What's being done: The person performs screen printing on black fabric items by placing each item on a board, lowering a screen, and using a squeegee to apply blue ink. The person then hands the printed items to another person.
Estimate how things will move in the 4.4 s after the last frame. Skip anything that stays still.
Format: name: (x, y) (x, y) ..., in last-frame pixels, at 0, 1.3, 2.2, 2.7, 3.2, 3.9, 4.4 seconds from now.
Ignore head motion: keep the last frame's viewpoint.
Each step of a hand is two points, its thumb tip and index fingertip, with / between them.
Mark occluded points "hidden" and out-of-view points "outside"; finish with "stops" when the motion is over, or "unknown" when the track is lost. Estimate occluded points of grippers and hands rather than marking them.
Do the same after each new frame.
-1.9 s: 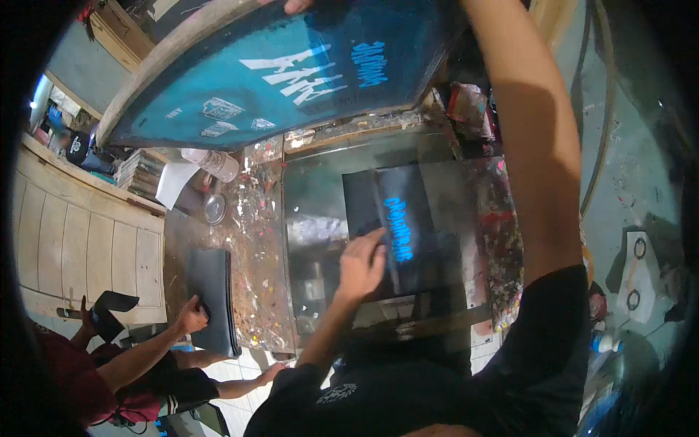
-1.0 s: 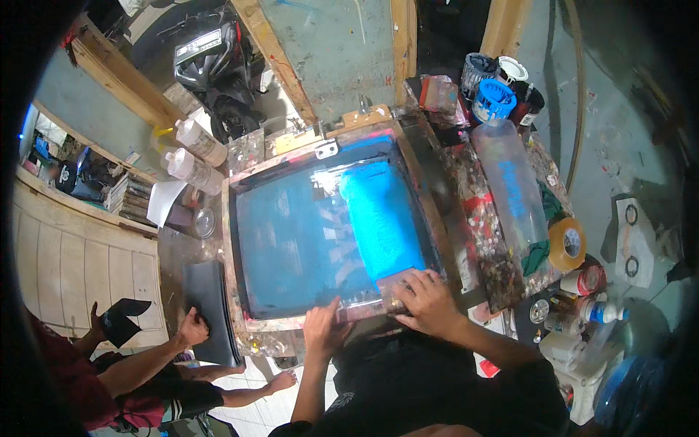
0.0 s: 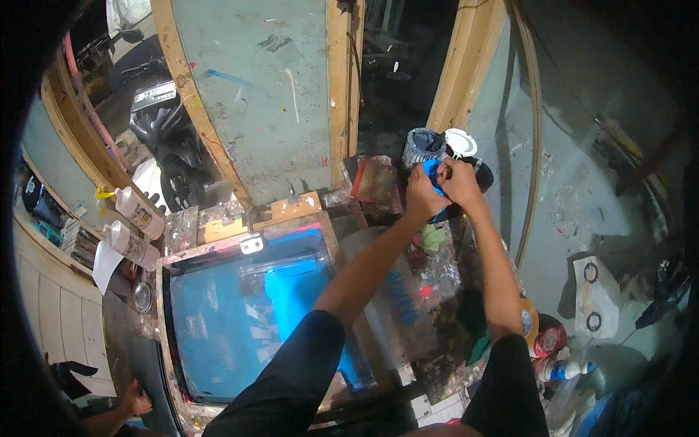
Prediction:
can of blue ink: (436, 179) (252, 323) (242, 272) (225, 273) (226, 276) (229, 276) (245, 268)
small ink spoon: (440, 175) (286, 325) (309, 265) (321, 262) (327, 266) (306, 266) (284, 253)
left hand: (454, 195)/(431, 165) (284, 335)/(237, 304) (269, 284)/(241, 241) (254, 284)/(223, 243) (259, 285)/(226, 244) (258, 289)/(234, 244) (265, 285)/(249, 231)
right hand: (442, 178)/(443, 173) (288, 328)/(290, 320) (322, 260)/(321, 259) (331, 261)/(332, 259) (343, 265)/(345, 256) (324, 269)/(319, 258) (303, 255)/(297, 240)

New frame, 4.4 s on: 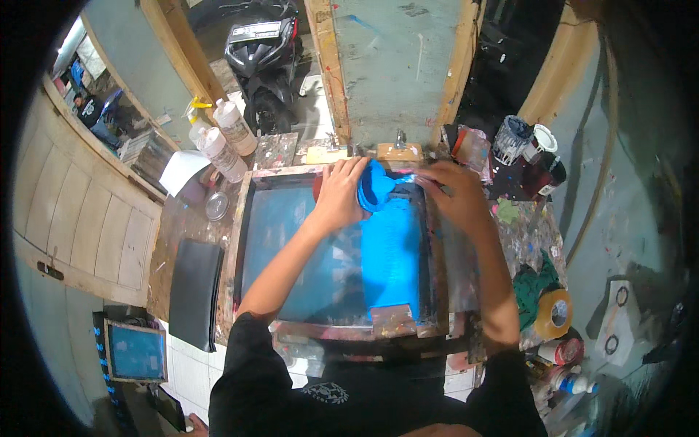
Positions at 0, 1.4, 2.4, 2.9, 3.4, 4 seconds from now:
small wooden squeegee: (393, 320) (402, 314) (404, 211) (397, 283) (399, 236) (398, 320)
can of blue ink: (357, 187) (521, 175) stops
left hand: (362, 211)/(365, 158) (518, 194)/(500, 145) (348, 328)/(339, 308) unknown
right hand: (419, 185)/(417, 172) (400, 334)/(404, 308) (397, 217)/(395, 212) (393, 292)/(385, 282) (396, 247)/(388, 240) (389, 337)/(389, 318)

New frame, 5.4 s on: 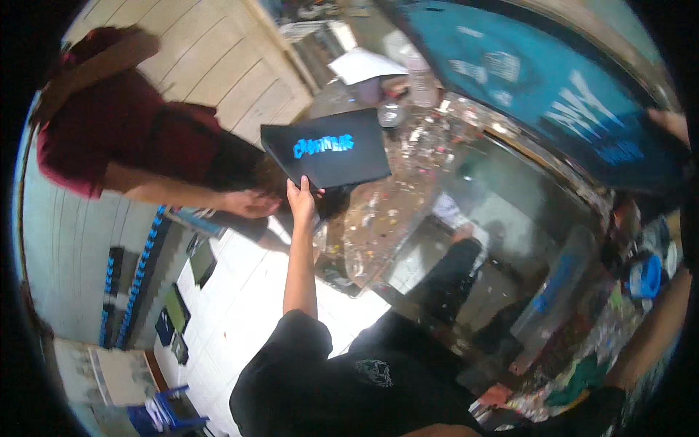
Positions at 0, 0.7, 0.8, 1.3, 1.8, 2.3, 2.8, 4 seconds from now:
black fabric piece with lettering: (328, 149) (298, 153) (298, 153) (298, 153) (298, 153) (298, 153) hidden hidden
black fabric piece with lettering: hidden (326, 186) (338, 176) (324, 180) (449, 244) (514, 252) (517, 261) (518, 262)
left hand: (301, 173)/(302, 172) (340, 206)/(331, 194) (344, 202)/(336, 192) (338, 192)/(339, 192) (411, 224)/(408, 226) (486, 233)/(486, 224) (482, 254)/(489, 229) (474, 267)/(490, 235)

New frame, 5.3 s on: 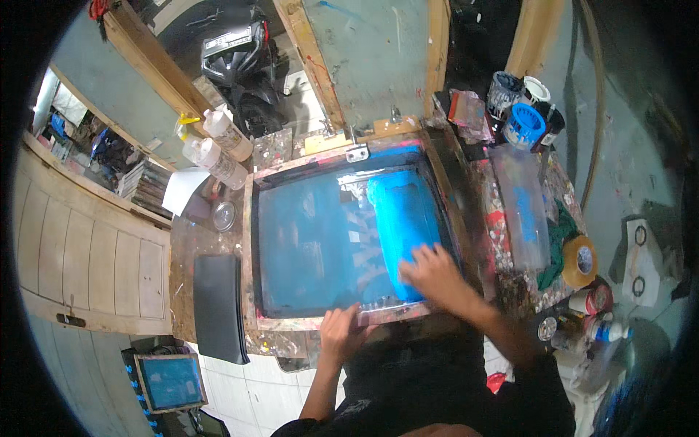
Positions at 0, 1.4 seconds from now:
small wooden squeegee: (424, 267) (431, 294)
left hand: (378, 325)/(356, 304) (353, 330)/(344, 307)
right hand: (404, 275)/(407, 265) (409, 333)/(416, 294)

